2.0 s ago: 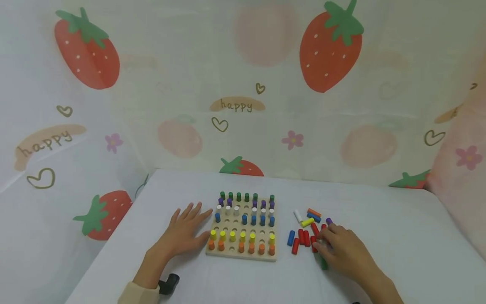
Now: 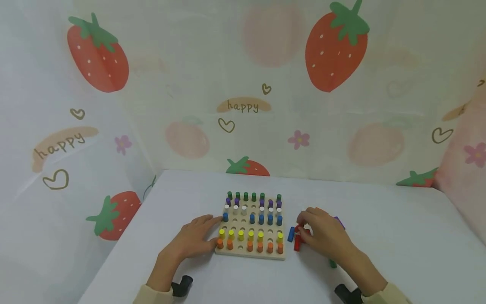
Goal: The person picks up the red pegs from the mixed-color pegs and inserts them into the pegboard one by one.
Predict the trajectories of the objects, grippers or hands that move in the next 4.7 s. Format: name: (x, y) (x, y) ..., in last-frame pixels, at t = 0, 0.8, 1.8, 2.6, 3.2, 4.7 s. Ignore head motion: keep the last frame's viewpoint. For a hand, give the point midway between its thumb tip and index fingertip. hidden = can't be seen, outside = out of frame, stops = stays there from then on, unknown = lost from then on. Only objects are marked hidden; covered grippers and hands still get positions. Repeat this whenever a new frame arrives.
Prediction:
red peg: (298, 230) (260, 224) (226, 227) stops
right hand: (291, 223) (254, 219) (222, 219) (218, 219) (241, 219) (290, 239)

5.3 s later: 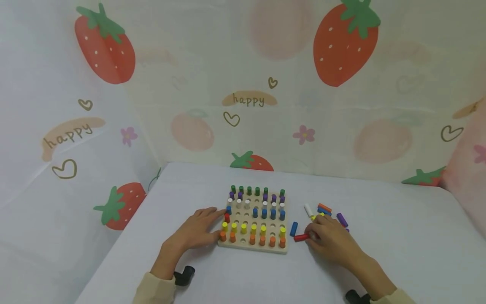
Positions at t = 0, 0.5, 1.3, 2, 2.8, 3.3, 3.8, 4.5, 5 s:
red peg: (301, 237) (307, 234) (305, 230) (285, 219) (255, 221) (244, 215) (236, 215) stops
right hand: (299, 233) (302, 230) (296, 225) (278, 215) (251, 216) (237, 215) (231, 213) stops

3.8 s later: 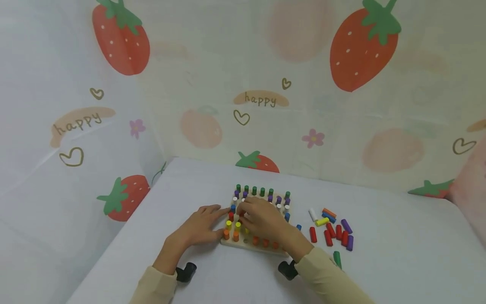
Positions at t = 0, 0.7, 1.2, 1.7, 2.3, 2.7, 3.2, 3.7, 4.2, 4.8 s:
right hand: (236, 213) (236, 212) (235, 212) (238, 210) (258, 216) (275, 218) (295, 224) (305, 228) (309, 231) (311, 232)

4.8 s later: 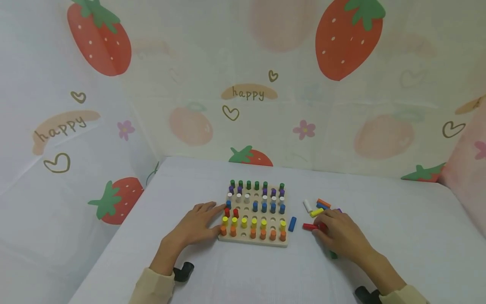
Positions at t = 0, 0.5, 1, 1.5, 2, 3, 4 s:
red peg: (310, 226) (313, 228) (313, 229) (307, 226) (294, 220) (270, 215) (247, 212)
right hand: (306, 225) (308, 225) (305, 224) (298, 222) (285, 215) (263, 210) (241, 209)

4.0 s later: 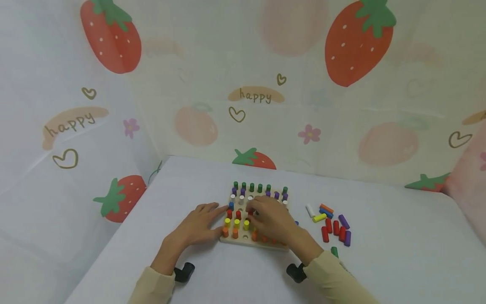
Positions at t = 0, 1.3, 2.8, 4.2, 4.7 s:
red peg: (325, 234) (325, 234) (326, 230) (320, 225) (317, 227)
right hand: (244, 211) (263, 214) (313, 225) (316, 223) (312, 222)

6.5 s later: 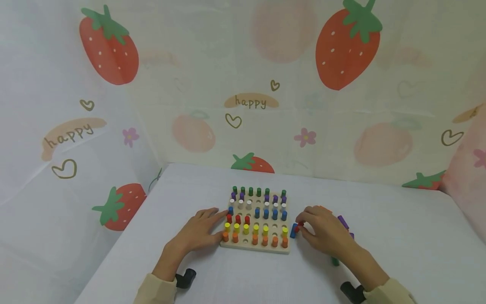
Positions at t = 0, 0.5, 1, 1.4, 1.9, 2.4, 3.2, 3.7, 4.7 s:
red peg: (299, 227) (288, 222) (276, 222) (271, 223) (264, 223) (258, 221) stops
right hand: (291, 222) (281, 219) (270, 218) (263, 219) (257, 218) (252, 216) (251, 217) (266, 218) (301, 225)

